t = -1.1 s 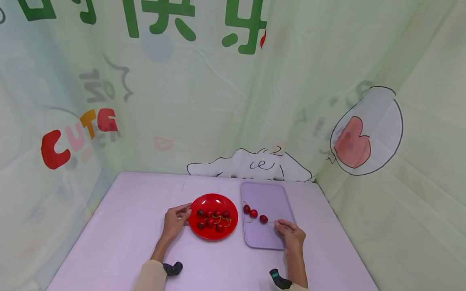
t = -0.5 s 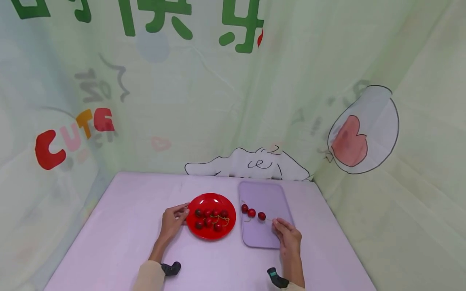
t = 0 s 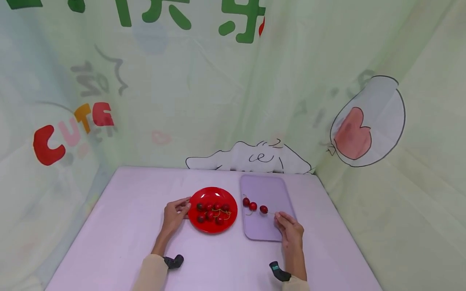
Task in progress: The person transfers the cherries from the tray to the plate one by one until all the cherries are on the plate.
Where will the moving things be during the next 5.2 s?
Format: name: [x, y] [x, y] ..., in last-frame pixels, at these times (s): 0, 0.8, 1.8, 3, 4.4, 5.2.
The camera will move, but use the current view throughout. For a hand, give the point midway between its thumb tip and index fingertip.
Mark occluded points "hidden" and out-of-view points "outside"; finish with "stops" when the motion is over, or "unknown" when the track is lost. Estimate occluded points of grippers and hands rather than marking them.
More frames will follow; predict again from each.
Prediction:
dark red cherry: [264, 209] [261, 208] [253, 207] [236, 201] [227, 199] [224, 202]
right hand: [288, 212] [287, 211] [276, 208] [260, 201] [250, 197] [247, 199]

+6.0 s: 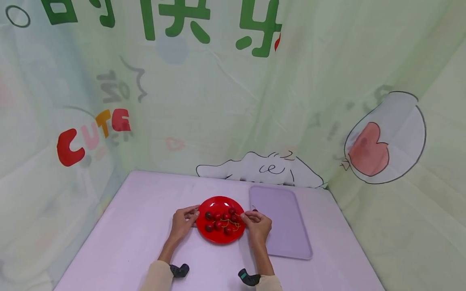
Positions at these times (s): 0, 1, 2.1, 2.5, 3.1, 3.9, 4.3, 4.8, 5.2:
right hand: [256, 212] [276, 209] [276, 223] [272, 222] [273, 222] [277, 224] [278, 223] stops

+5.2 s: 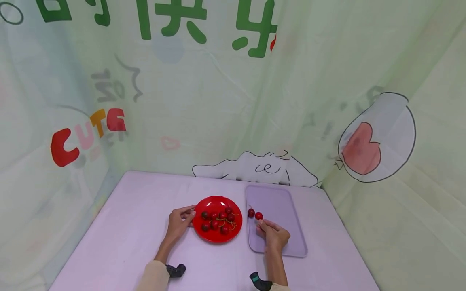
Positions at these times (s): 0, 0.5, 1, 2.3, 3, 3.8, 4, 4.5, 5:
bright red cherry: [258, 216] [257, 215] [253, 211] [235, 207] [230, 208] [225, 210] [224, 210] stops
right hand: [271, 220] [269, 218] [266, 214] [250, 209] [246, 206] [241, 206] [240, 206] [237, 205] [236, 206]

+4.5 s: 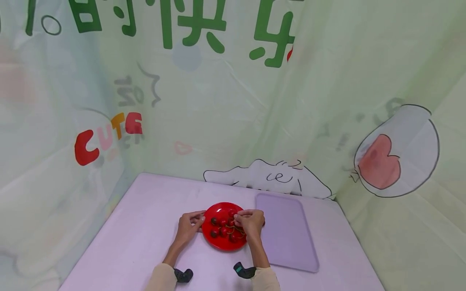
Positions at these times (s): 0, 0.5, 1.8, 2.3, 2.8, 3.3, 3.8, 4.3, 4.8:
right hand: [247, 213] [246, 213] [246, 213] [255, 210] [268, 207] [279, 209] [276, 210] [274, 212] [273, 213]

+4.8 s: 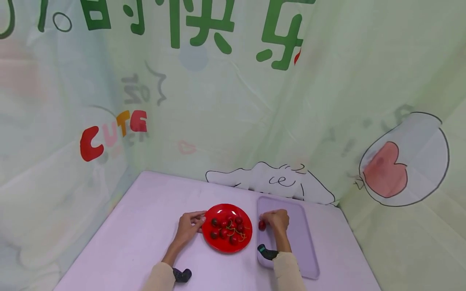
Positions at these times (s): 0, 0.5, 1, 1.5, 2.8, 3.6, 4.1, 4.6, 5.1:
dark red cherry: [262, 226] [262, 225] [262, 226] [263, 228] [259, 223] [252, 220] [245, 219] [239, 218] [231, 216]
right hand: [275, 216] [274, 216] [275, 216] [276, 215] [275, 210] [267, 207] [260, 206] [254, 205] [248, 203]

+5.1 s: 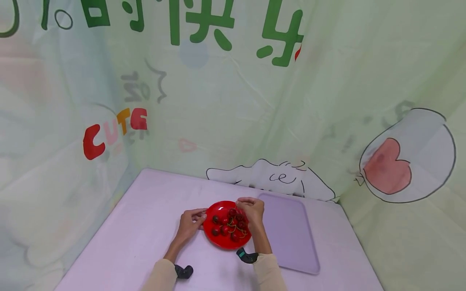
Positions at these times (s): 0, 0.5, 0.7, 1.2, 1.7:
dark red cherry: [232, 213] [228, 213] [225, 212] [223, 214] [222, 215]
right hand: [249, 200] [243, 200] [241, 201] [238, 202] [236, 206]

